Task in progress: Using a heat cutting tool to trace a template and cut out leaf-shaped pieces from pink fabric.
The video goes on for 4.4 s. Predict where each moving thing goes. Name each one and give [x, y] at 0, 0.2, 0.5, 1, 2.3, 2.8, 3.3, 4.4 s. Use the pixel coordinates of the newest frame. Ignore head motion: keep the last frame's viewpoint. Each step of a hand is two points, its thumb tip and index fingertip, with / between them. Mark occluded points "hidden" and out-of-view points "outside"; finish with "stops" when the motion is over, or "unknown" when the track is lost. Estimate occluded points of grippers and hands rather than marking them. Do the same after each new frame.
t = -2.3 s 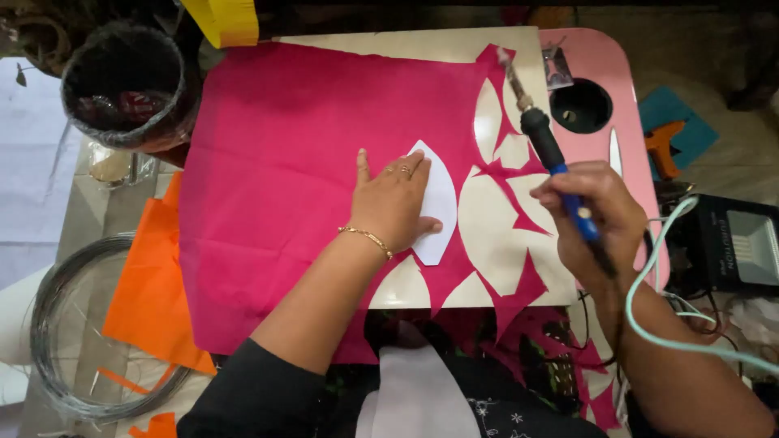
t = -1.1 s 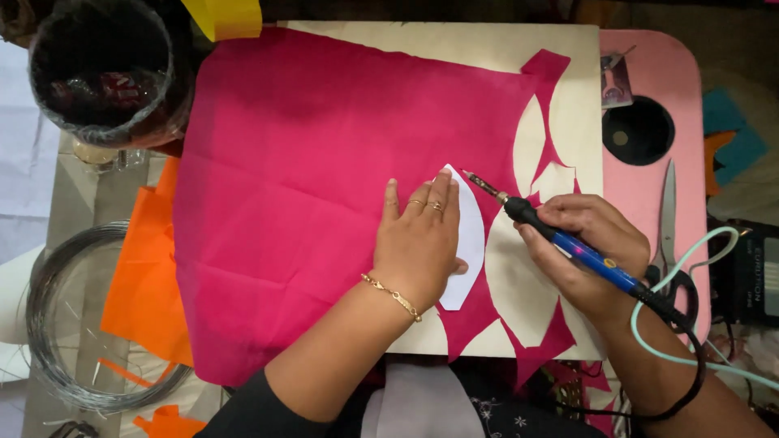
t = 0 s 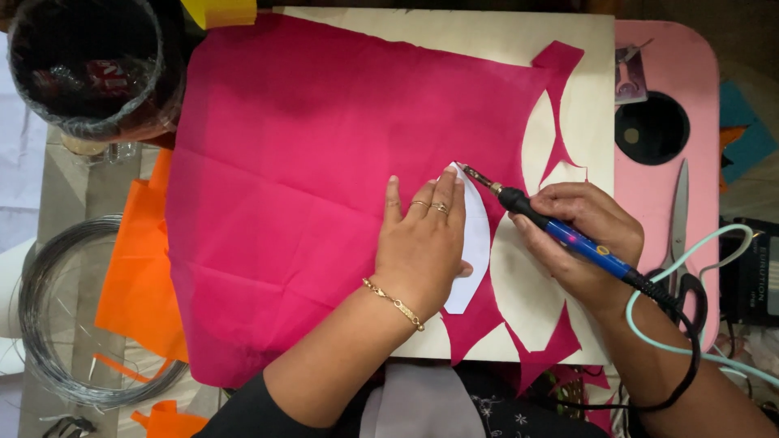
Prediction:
blue and black soldering iron: [555, 227] [554, 228] [555, 228] [557, 233] [566, 249] [568, 256] [571, 262] [573, 288]
left hand: [466, 270]/[457, 178] [465, 269]/[458, 179] [464, 270]/[457, 179] [464, 269]/[457, 180] [464, 268]/[461, 184] [464, 268]/[461, 181] [462, 269]/[465, 188] [465, 269]/[469, 196]
right hand: [514, 217]/[532, 206] [515, 215]/[532, 206] [514, 214]/[531, 206] [515, 220]/[535, 212] [530, 238]/[546, 231] [532, 247]/[548, 234] [538, 251]/[557, 242] [539, 272]/[560, 264]

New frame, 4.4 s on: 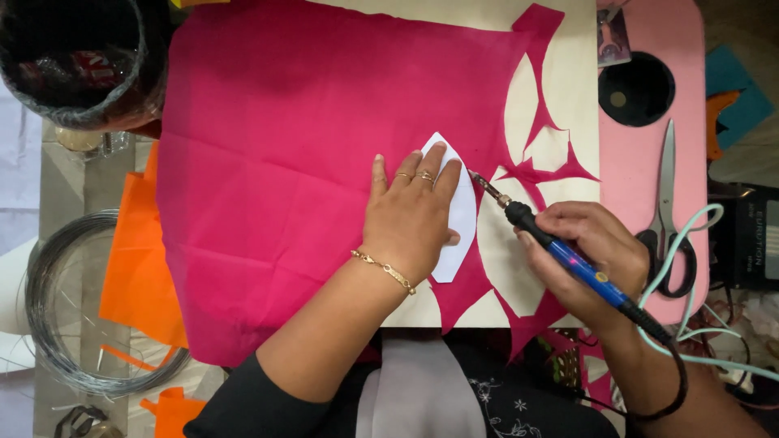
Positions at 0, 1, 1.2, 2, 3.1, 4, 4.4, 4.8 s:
blue and black soldering iron: [553, 245] [543, 271] [543, 275] [539, 291] [530, 312] [527, 333] [526, 339] [526, 353]
left hand: [453, 240]/[453, 166] [451, 240]/[458, 171] [451, 239]/[460, 172] [452, 239]/[465, 182] [451, 239]/[464, 184] [457, 259]/[466, 185] stops
right hand: [519, 232]/[540, 222] [517, 254]/[528, 247] [516, 257]/[527, 250] [514, 272]/[526, 265] [509, 291]/[517, 285] [506, 309]/[515, 307] [503, 315]/[514, 314] [504, 327]/[514, 330]

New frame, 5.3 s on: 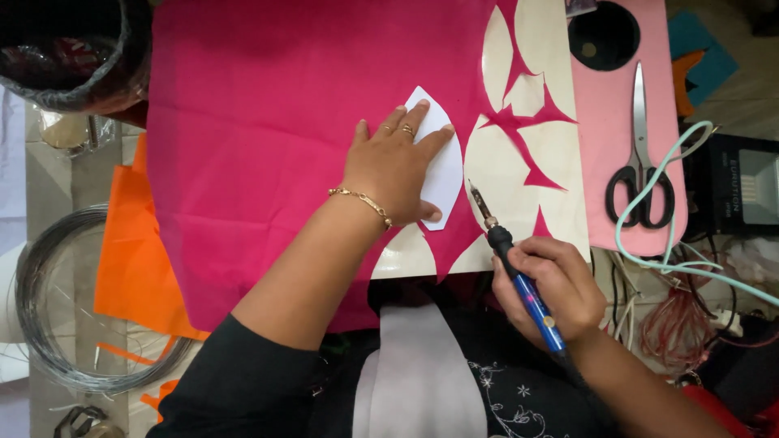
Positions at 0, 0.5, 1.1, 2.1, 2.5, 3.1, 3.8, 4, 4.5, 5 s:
blue and black soldering iron: [517, 277] [509, 275] [501, 279] [470, 292] [462, 297] [463, 299] [452, 296] [450, 299] [445, 303] [446, 297]
left hand: [436, 219]/[449, 132] [435, 219]/[448, 133] [433, 219]/[447, 133] [430, 218]/[443, 134] [431, 222]/[440, 131] [430, 223]/[437, 138] [423, 220]/[445, 154] stops
right hand: [499, 255]/[509, 258] [487, 250]/[500, 253] [479, 255]/[492, 256] [455, 259]/[464, 268] [448, 267]/[456, 270] [446, 271]/[458, 271] [435, 267]/[446, 269] [435, 267]/[444, 273] [432, 273]/[441, 279] [430, 265]/[441, 268]

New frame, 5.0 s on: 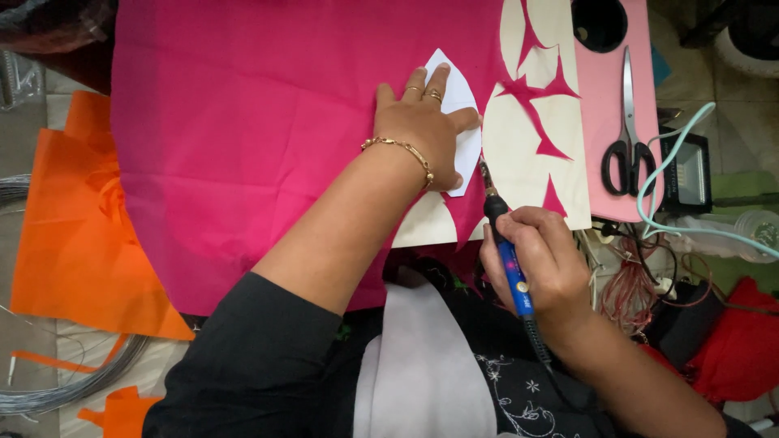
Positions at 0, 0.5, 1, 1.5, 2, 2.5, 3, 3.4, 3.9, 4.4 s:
blue and black soldering iron: [509, 253] [504, 253] [499, 262] [495, 270] [493, 284] [491, 287] [492, 297] [491, 304] [496, 313] [566, 204]
right hand: [487, 224]/[505, 224] [485, 226]/[501, 224] [484, 232]/[498, 236] [479, 241]/[493, 243] [477, 255]/[489, 255] [474, 258]/[487, 260] [473, 270]/[486, 268] [474, 281]/[487, 275] [477, 289]/[491, 284] [512, 196]/[551, 178]

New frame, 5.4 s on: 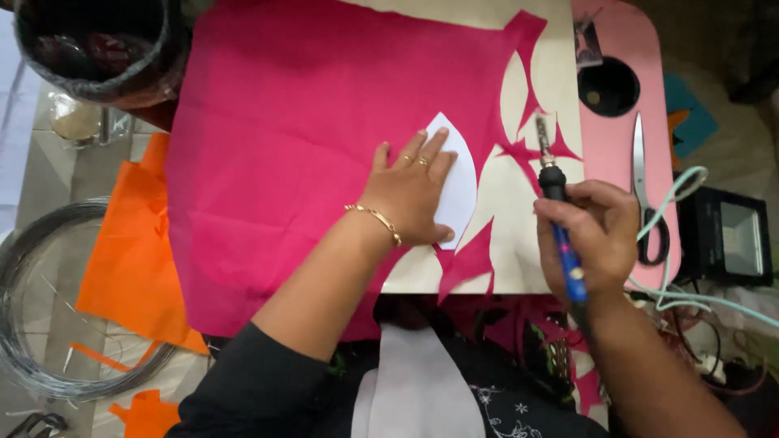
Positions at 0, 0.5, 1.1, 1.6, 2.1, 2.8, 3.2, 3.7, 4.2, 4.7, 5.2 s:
blue and black soldering iron: [562, 231] [547, 118] [522, 88] [481, 64] [540, 68] [460, 97] [448, 101] [442, 106] [446, 103] [449, 99] [452, 93]
left hand: [452, 238]/[450, 156] [448, 238]/[446, 143] [447, 238]/[443, 143] [442, 230]/[442, 143] [457, 207]/[450, 176] [463, 232]/[458, 195] [463, 226]/[455, 190] [464, 227]/[456, 193] [464, 224]/[455, 188] [460, 223]/[454, 190] [462, 218]/[454, 181]
right hand: [541, 197]/[540, 200] [489, 136]/[525, 93] [472, 120]/[507, 67] [444, 80]/[469, 41] [487, 71]/[508, 55] [415, 129]/[432, 113] [406, 132]/[423, 126] [404, 134]/[416, 130] [408, 132]/[420, 124] [410, 126]/[421, 119] [411, 118]/[425, 110]

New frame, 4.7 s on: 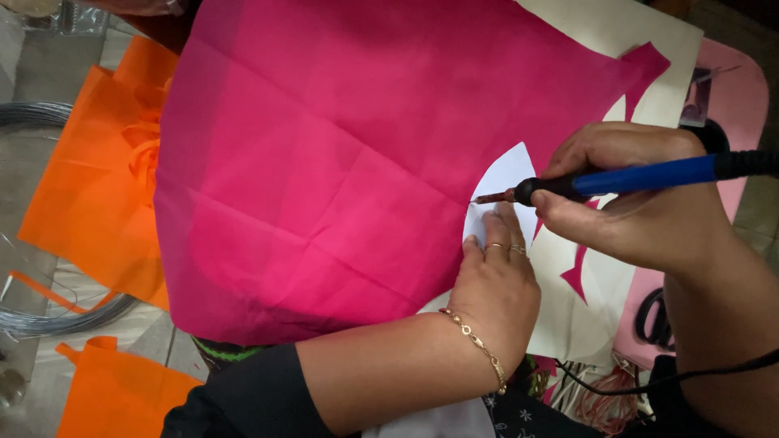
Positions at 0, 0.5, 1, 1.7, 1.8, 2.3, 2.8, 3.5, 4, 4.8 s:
blue and black soldering iron: [601, 183] [607, 176] [616, 170] [627, 165] [628, 165] [630, 158] [637, 155] [644, 151] [650, 148] [657, 143]
left hand: [515, 276]/[515, 232] [520, 270]/[518, 224] [522, 265]/[516, 227] [520, 256]/[519, 207] [520, 256]/[517, 205] [517, 250]/[519, 198] [517, 252]/[520, 200] [520, 252]/[521, 201] [521, 248]/[522, 199] [517, 242]/[524, 193]
right hand: [532, 192]/[551, 189] [536, 182]/[559, 179] [546, 171]/[565, 168] [556, 165]/[576, 163] [558, 164]/[579, 160] [563, 158]/[582, 155] [566, 153]/[588, 152] [576, 149]/[593, 153] [585, 144]/[600, 150] [593, 139]/[605, 146]

